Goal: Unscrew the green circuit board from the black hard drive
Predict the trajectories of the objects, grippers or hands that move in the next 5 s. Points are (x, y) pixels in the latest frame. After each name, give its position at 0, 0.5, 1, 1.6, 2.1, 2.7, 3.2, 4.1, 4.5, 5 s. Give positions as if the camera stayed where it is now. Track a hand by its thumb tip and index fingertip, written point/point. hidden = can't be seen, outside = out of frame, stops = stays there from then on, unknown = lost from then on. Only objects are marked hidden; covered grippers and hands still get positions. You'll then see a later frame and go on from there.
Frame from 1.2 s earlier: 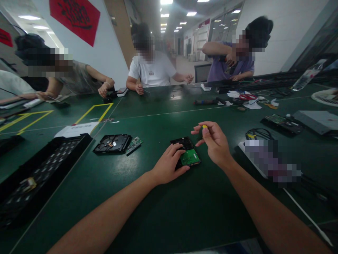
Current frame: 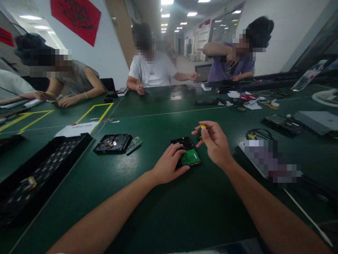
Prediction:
right hand: (202, 129)/(200, 124) (202, 129)/(198, 124) (196, 134)/(198, 124) (196, 136)/(196, 121) (195, 137)/(197, 120) (194, 137)/(198, 121) (198, 135)/(196, 123) (198, 134)/(200, 124) (201, 133)/(199, 121) (201, 134)/(197, 124)

